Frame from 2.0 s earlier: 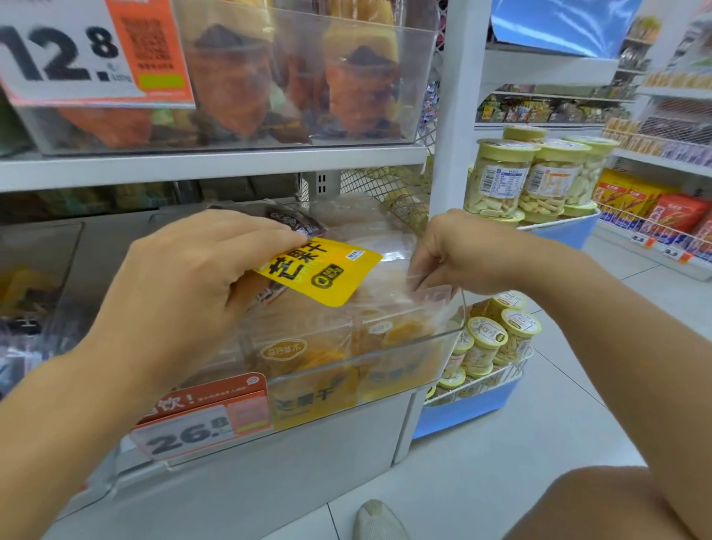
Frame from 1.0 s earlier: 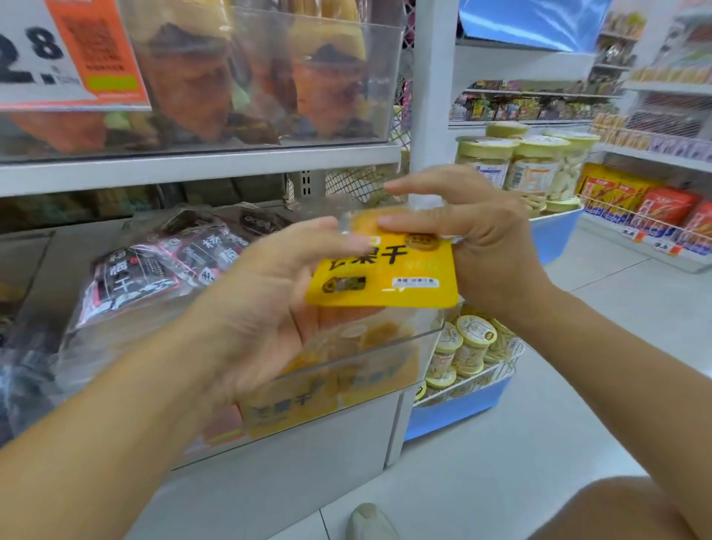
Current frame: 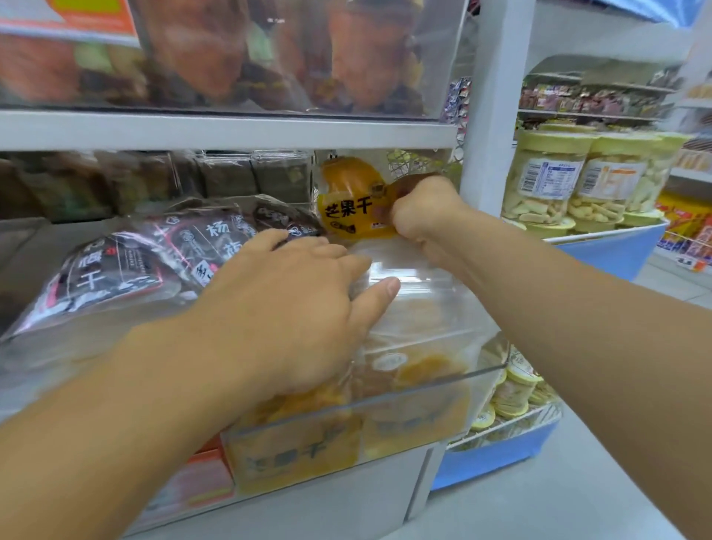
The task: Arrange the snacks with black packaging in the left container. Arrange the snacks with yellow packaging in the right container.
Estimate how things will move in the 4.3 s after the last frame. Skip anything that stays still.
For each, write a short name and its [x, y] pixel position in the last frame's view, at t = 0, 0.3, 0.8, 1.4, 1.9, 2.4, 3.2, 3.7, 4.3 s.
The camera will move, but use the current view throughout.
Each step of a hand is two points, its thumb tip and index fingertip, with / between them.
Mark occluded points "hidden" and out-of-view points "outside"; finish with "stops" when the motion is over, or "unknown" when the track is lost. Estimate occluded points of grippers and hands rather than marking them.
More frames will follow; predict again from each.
yellow dried mango packet: [356, 200] [349, 202] [349, 204] [349, 212] [334, 205] stops
left hand: [404, 263]/[383, 256] [403, 272]/[379, 270] [398, 273]/[387, 250] [397, 275]/[384, 246] [404, 277]/[374, 268] [304, 295]/[307, 259] outside outside outside
right hand: [389, 214]/[384, 198] [376, 217]/[377, 198] [393, 213]/[408, 215] [387, 227]/[406, 225] [379, 229]/[380, 258] [375, 221]/[350, 218] outside outside outside

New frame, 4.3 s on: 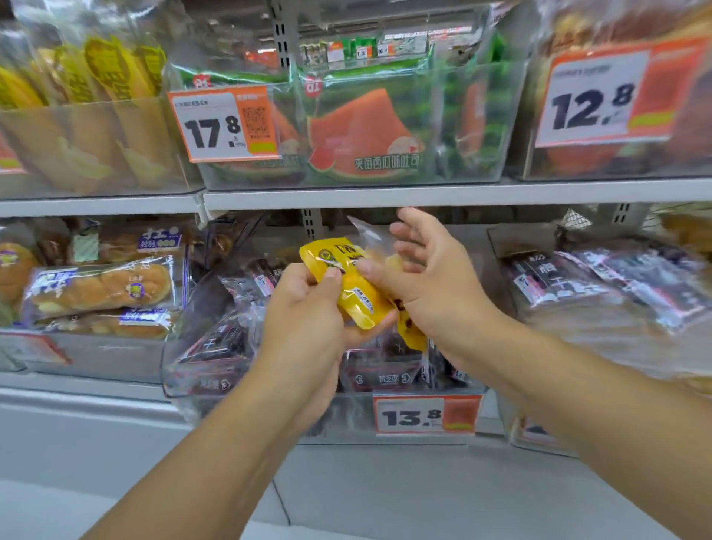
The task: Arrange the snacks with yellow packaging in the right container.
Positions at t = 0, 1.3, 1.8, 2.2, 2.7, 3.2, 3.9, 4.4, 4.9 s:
yellow dried mango packet: [345, 281] [373, 295] [395, 302] [424, 371] hidden hidden hidden hidden hidden
yellow dried mango packet: [398, 292] [393, 313] [425, 296] [418, 278] outside outside outside outside outside
left hand: [333, 266]/[350, 265] [385, 272]/[408, 243] [373, 263]/[428, 279] [454, 315]/[424, 267] outside outside outside outside outside
right hand: [356, 267]/[398, 210] [368, 258]/[388, 231] [409, 215]/[399, 249] [411, 222]/[458, 187] outside outside outside outside outside

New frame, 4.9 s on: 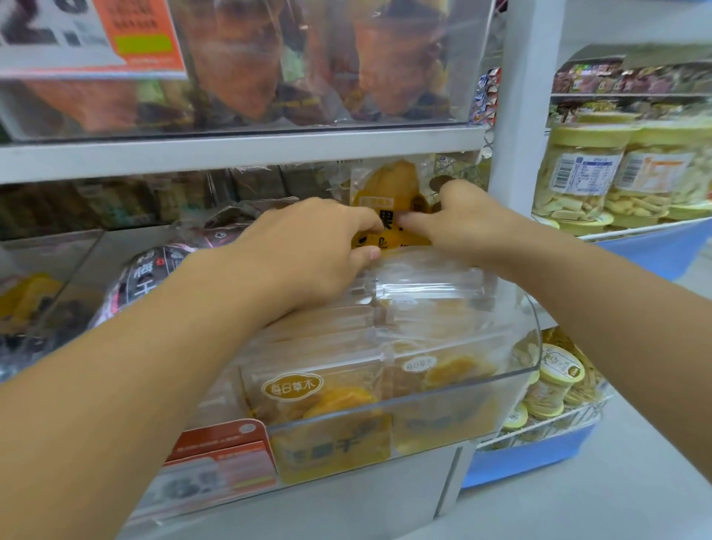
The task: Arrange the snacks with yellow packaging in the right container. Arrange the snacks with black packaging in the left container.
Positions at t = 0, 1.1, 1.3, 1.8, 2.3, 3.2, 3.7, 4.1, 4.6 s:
yellow dried mango packet: [392, 208] [377, 211] [386, 213] [394, 216] [394, 213] hidden hidden hidden hidden
yellow dried mango packet: hidden hidden hidden hidden hidden outside [21, 327] outside outside
left hand: [384, 243]/[387, 224] [364, 241]/[335, 265] [368, 241]/[344, 266] [368, 233]/[352, 253] [367, 233]/[369, 243] outside outside outside outside
right hand: [396, 214]/[424, 227] [408, 228]/[431, 226] [415, 236]/[436, 222] [446, 227]/[452, 217] [434, 226]/[434, 225] outside [21, 291]/[21, 302] outside outside

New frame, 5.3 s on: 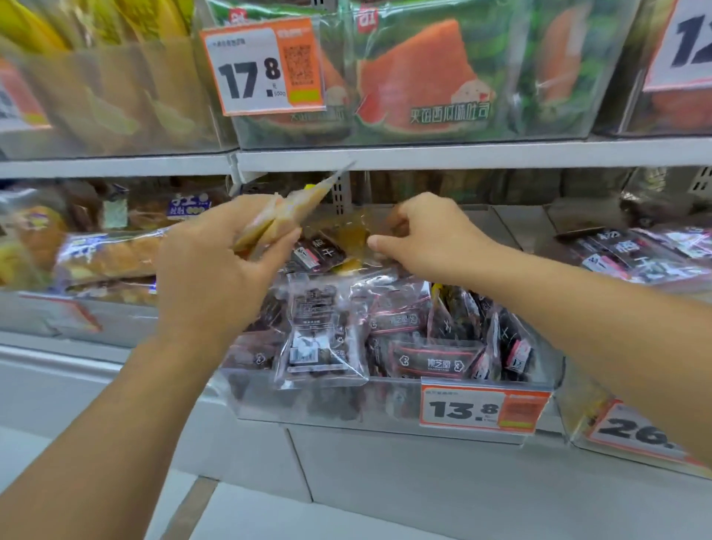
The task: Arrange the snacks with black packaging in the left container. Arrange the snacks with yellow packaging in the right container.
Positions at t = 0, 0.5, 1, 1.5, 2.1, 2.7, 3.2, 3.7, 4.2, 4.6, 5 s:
yellow dried mango packet: [284, 216] [314, 256] [323, 247] [416, 230] [383, 272] stops
yellow dried mango packet: [350, 236] [356, 219] [434, 238] [512, 238] [509, 243] outside outside outside outside outside outside
left hand: [296, 225]/[282, 210] [318, 266]/[307, 246] [324, 258]/[314, 248] [409, 241]/[404, 232] [439, 127]/[453, 184] outside outside outside outside outside outside
right hand: [366, 240]/[395, 247] [372, 233]/[372, 242] [442, 237]/[488, 248] [584, 197]/[567, 210] [598, 221]/[589, 224] outside outside outside outside outside outside

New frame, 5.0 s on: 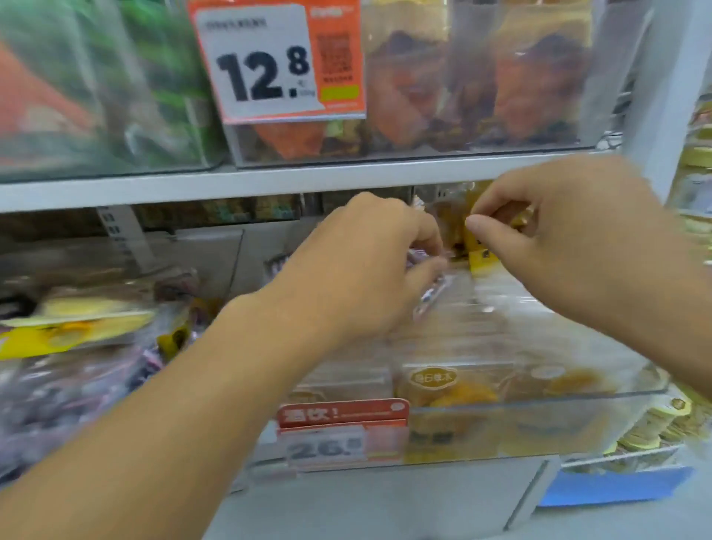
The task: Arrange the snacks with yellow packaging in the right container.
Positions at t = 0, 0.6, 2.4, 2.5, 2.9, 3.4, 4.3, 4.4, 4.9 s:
yellow dried mango packet: [76, 325] [80, 324] [358, 290] [357, 306] [331, 335] [460, 317] [514, 220] stops
yellow dried mango packet: hidden [50, 302] hidden [191, 237] [216, 315] [423, 221] hidden hidden hidden
left hand: [449, 251]/[442, 254] [50, 364]/[43, 320] unknown
right hand: [473, 220]/[475, 230] [79, 381]/[114, 308] [406, 182]/[401, 200] [389, 181]/[377, 197] [322, 209]/[317, 216] [454, 193]/[485, 167] [517, 232]/[534, 230] [514, 230]/[531, 220] [526, 222]/[535, 191]

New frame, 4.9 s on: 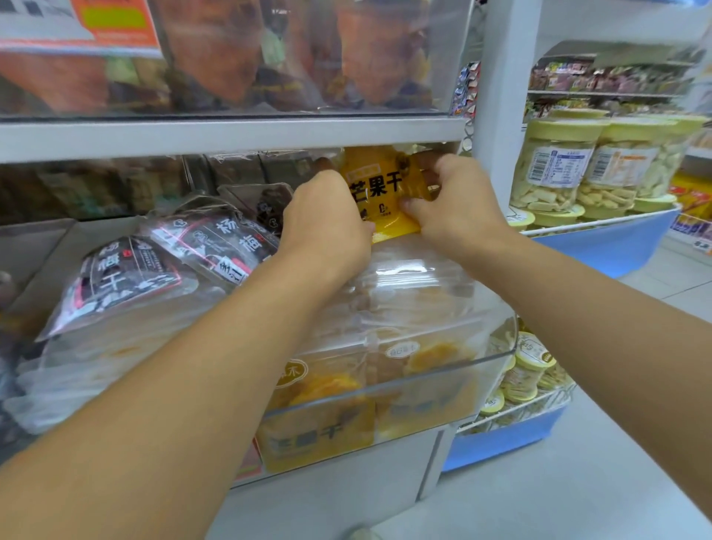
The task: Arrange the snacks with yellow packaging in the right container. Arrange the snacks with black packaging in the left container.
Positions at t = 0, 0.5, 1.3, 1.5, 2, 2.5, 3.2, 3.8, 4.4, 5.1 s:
yellow dried mango packet: [380, 191] [385, 189] [390, 201] [388, 200] [385, 203] [362, 198] hidden hidden hidden hidden
left hand: [381, 223]/[348, 206] [378, 230]/[338, 165] [358, 236]/[352, 233] [361, 235]/[355, 232] [350, 238]/[337, 207] [362, 223]/[350, 198] outside outside outside outside
right hand: [398, 197]/[407, 165] [430, 214]/[420, 170] [421, 217]/[441, 221] [423, 218]/[445, 235] [443, 224]/[447, 224] [372, 202]/[375, 213] outside outside outside outside

